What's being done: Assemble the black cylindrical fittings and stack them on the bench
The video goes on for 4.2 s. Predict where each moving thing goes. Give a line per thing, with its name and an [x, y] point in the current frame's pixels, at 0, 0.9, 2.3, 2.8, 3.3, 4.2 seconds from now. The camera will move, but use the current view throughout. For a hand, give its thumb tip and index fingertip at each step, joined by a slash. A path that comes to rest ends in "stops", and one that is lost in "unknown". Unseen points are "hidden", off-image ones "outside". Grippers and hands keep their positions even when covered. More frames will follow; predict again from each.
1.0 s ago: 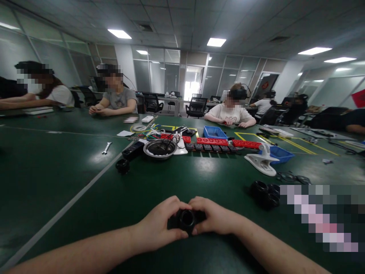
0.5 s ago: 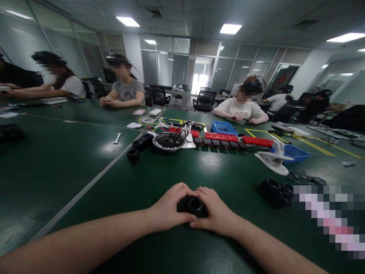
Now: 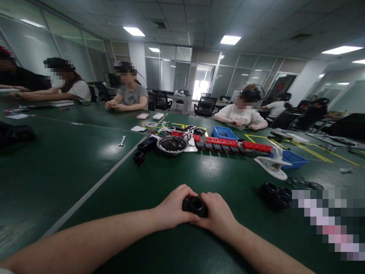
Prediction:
left hand: [197, 222]/[196, 201] [198, 223]/[199, 201] [197, 225]/[201, 204] [197, 227]/[199, 194] [199, 233]/[195, 182] [196, 236]/[194, 188]
right hand: [190, 221]/[200, 208] [191, 222]/[201, 209] [195, 232]/[198, 212] unknown

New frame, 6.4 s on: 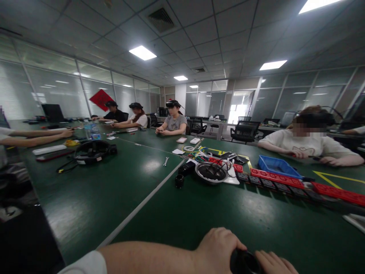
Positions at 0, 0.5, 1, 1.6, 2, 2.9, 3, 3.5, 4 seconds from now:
black cylindrical fitting body: [246, 263] [249, 270] [250, 268] [246, 262] [250, 267] [250, 270] [251, 273] [253, 272] [250, 271]
left hand: outside/[244, 252] outside/[250, 261] outside/[253, 257] outside/[246, 252] outside/[252, 260] outside/[256, 265] outside/[249, 262] outside/[261, 266] outside/[246, 262]

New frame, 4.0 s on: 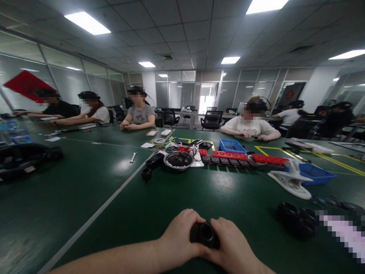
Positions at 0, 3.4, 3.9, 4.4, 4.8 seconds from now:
black cylindrical fitting body: [206, 234] [204, 222] [204, 223] stops
left hand: [210, 258]/[203, 228] [207, 234]/[207, 218] unknown
right hand: [199, 251]/[210, 239] [204, 232]/[201, 226] [203, 223]/[204, 224] [208, 234]/[210, 231] [208, 225]/[208, 224]

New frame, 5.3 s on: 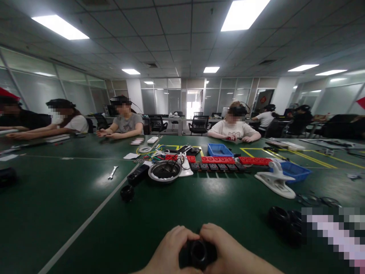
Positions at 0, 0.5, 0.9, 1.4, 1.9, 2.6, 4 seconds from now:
black cylindrical fitting body: [198, 252] [197, 247] [196, 243] [198, 244] [196, 244] stops
left hand: outside/[198, 244] [197, 273]/[200, 240] [196, 264]/[196, 237] [200, 264]/[201, 239] [193, 261]/[200, 238] [195, 264]/[195, 240] [193, 269]/[200, 242]
right hand: outside/[202, 254] outside/[195, 249] [196, 263]/[200, 245] [204, 273]/[202, 250] outside/[195, 240] [194, 273]/[201, 247] outside/[198, 251]

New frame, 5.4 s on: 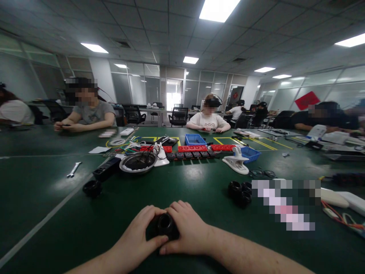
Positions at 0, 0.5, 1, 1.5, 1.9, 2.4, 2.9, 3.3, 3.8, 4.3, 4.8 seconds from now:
black cylindrical fitting body: [165, 225] [165, 228] [172, 212] [174, 210] [171, 213] [171, 214] [170, 214] [169, 215] [143, 201] [97, 171] [101, 174]
black threaded fitting ring: hidden [158, 231] [157, 232] [125, 206] [114, 203] [112, 193] [106, 189] stops
left hand: [164, 235]/[166, 221] [166, 245]/[166, 223] [165, 244]/[163, 229] [133, 209]/[126, 207] [121, 230]/[122, 222] [121, 207]/[123, 201] [132, 203]/[131, 193] [172, 227]/[171, 193] [149, 213]/[150, 201] [106, 176]/[107, 167] [107, 176]/[107, 164]
right hand: [160, 255]/[166, 221] [170, 256]/[168, 222] [166, 228]/[165, 206] [172, 215]/[170, 201] [173, 220]/[168, 200] [173, 221]/[167, 201] [173, 221]/[166, 203] [180, 197]/[179, 202] [179, 198]/[175, 199] [179, 195]/[177, 204] [176, 200]/[173, 193]

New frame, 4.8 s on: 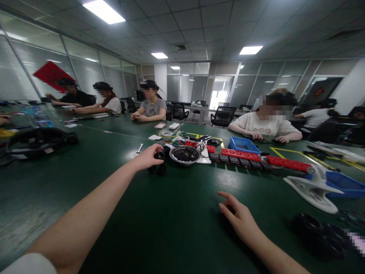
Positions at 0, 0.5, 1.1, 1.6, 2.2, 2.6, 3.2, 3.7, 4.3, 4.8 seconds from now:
black cylindrical fitting body: [159, 157] [162, 162] [164, 163] [161, 167] stops
black cylindrical fitting: [306, 226] [306, 226] [306, 226] [306, 226] [310, 228] [280, 203] [249, 205] [216, 223] [211, 226] [209, 225]
left hand: [163, 160]/[164, 150] [166, 168]/[168, 159] [168, 170]/[170, 159] [233, 271]/[241, 229] outside/[236, 236] unknown
right hand: [221, 204]/[216, 195] [218, 206]/[214, 200] [221, 202]/[217, 196] [244, 193]/[252, 171] [294, 217]/[289, 201] [272, 200]/[268, 190] [244, 203]/[239, 193] [212, 246]/[211, 196] [215, 252]/[206, 215] [201, 244]/[210, 227]

